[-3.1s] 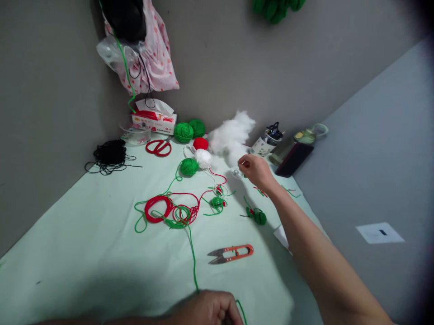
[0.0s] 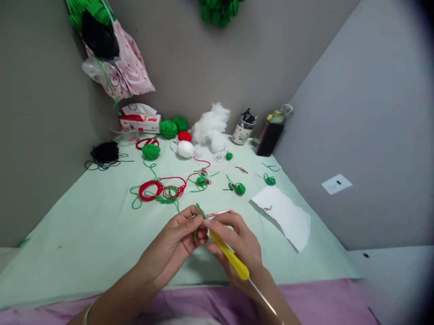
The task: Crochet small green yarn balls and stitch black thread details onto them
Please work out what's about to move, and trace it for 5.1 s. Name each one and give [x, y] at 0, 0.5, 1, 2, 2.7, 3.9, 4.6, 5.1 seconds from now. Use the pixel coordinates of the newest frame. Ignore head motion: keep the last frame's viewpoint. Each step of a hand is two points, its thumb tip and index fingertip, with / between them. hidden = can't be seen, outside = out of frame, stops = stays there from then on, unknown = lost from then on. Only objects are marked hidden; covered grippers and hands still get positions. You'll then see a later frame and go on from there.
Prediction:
yellow-handled crochet hook: [234, 260] [247, 275] [265, 238] [257, 237] [253, 232] [267, 245] [237, 297] [254, 269]
small green crochet piece with working yarn: [203, 221] [215, 231] [218, 237] [213, 233] [218, 238] [216, 235] [214, 236] [217, 241]
left hand: [204, 216]/[202, 219] [217, 229]/[211, 208] [219, 236]/[216, 215] [212, 230]/[215, 218] [217, 234]/[216, 224] [215, 232]/[213, 221] [217, 235]/[215, 221] [219, 239]/[215, 218]
right hand: [208, 245]/[202, 223] [224, 246]/[215, 235] [242, 236]/[233, 240] [232, 231]/[225, 230] [234, 230]/[225, 233] [243, 238]/[232, 235] [219, 257]/[208, 248] [222, 246]/[215, 240]

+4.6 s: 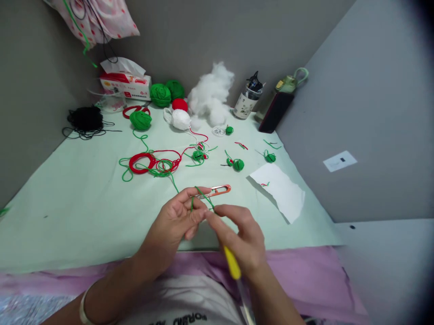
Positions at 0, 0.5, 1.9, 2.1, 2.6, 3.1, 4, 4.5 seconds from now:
yellow-handled crochet hook: [232, 263] [250, 238] [237, 251] [264, 223] [260, 205] [263, 207] [259, 205] [271, 215]
small green crochet piece with working yarn: [210, 208] [213, 212] [210, 207] [212, 209] [216, 219] [216, 214] [217, 220] [215, 215]
left hand: [213, 206]/[211, 193] [215, 210]/[212, 190] [217, 210]/[214, 190] [210, 207]/[216, 195] [213, 210]/[218, 199] [213, 210]/[215, 194] [215, 209]/[219, 199] [213, 209]/[218, 197]
right hand: [214, 227]/[203, 219] [218, 217]/[210, 211] [215, 220]/[209, 210] [233, 211]/[224, 207] [244, 207]/[232, 209] [240, 209]/[228, 209] [242, 205]/[232, 209] [244, 211]/[232, 210]

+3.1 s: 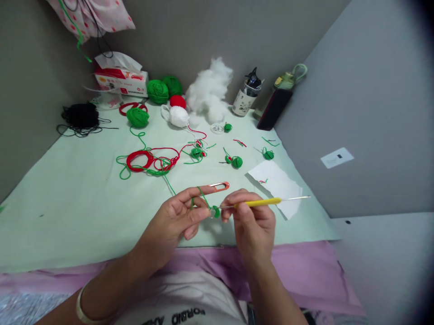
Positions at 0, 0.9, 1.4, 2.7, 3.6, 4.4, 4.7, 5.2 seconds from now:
yellow-handled crochet hook: [261, 203] [258, 201] [269, 211] [238, 256] [257, 214] [261, 205] [225, 258] [233, 259]
left hand: [212, 207]/[214, 191] [213, 206]/[217, 196] [212, 206]/[217, 194] [214, 206]/[219, 195] [216, 210]/[221, 198] [214, 207]/[215, 196] [217, 206]/[219, 194] [218, 211]/[221, 190]
right hand: [239, 205]/[226, 206] [240, 202]/[231, 206] [243, 207]/[231, 207] [216, 223]/[211, 215] [235, 210]/[227, 208] [245, 206]/[235, 208] [213, 227]/[204, 222] [215, 223]/[208, 216]

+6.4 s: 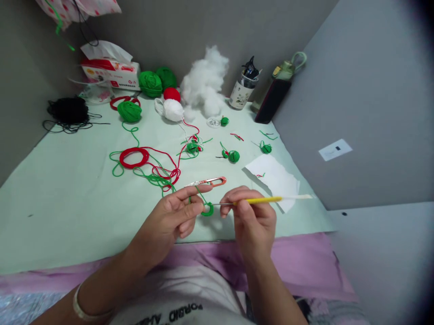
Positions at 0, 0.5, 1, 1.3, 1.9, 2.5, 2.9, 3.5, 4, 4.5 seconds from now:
yellow-handled crochet hook: [260, 200] [264, 206] [254, 197] [233, 259] [241, 244] [252, 199] [246, 204] [241, 202] [246, 212] [241, 208]
left hand: [209, 203]/[212, 188] [208, 204]/[217, 191] [212, 205]/[217, 192] [212, 203]/[214, 188] [211, 203]/[217, 188] [215, 205]/[218, 192] [212, 204]/[213, 189] [213, 209]/[214, 185] [211, 207]/[213, 192] [213, 213]/[215, 191]
right hand: [237, 201]/[226, 202] [237, 202]/[228, 201] [238, 201]/[226, 204] [214, 221]/[203, 218] [217, 215]/[208, 208] [235, 197]/[230, 197] [214, 204]/[216, 202] [209, 204]/[207, 204] [214, 207]/[216, 205] [210, 210]/[210, 211]

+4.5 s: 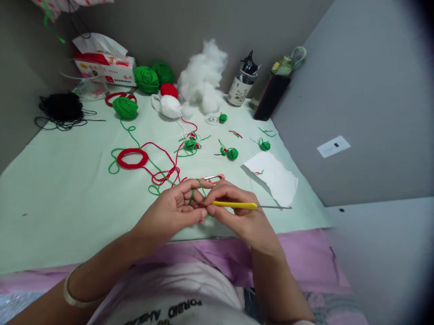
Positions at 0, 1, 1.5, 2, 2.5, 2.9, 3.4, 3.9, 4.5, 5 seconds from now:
yellow-handled crochet hook: [239, 205] [236, 205] [241, 210] [239, 207] [246, 203] [255, 196] [264, 202] [261, 195] [223, 251] [236, 244]
left hand: [211, 211]/[213, 188] [210, 211]/[210, 190] [210, 204]/[208, 191] [209, 199]/[204, 188] [211, 202]/[204, 170] [211, 202]/[210, 175] [209, 200]/[212, 180] [206, 197]/[213, 183] [210, 200]/[215, 184] [211, 201]/[216, 182]
right hand: [208, 207]/[208, 208] [205, 205]/[209, 203] [210, 202]/[214, 201] [213, 204]/[216, 196] [221, 202]/[217, 197] [239, 197]/[226, 201] [240, 200]/[228, 199] [245, 194]/[235, 195] [210, 220]/[196, 218] [215, 213]/[205, 204]

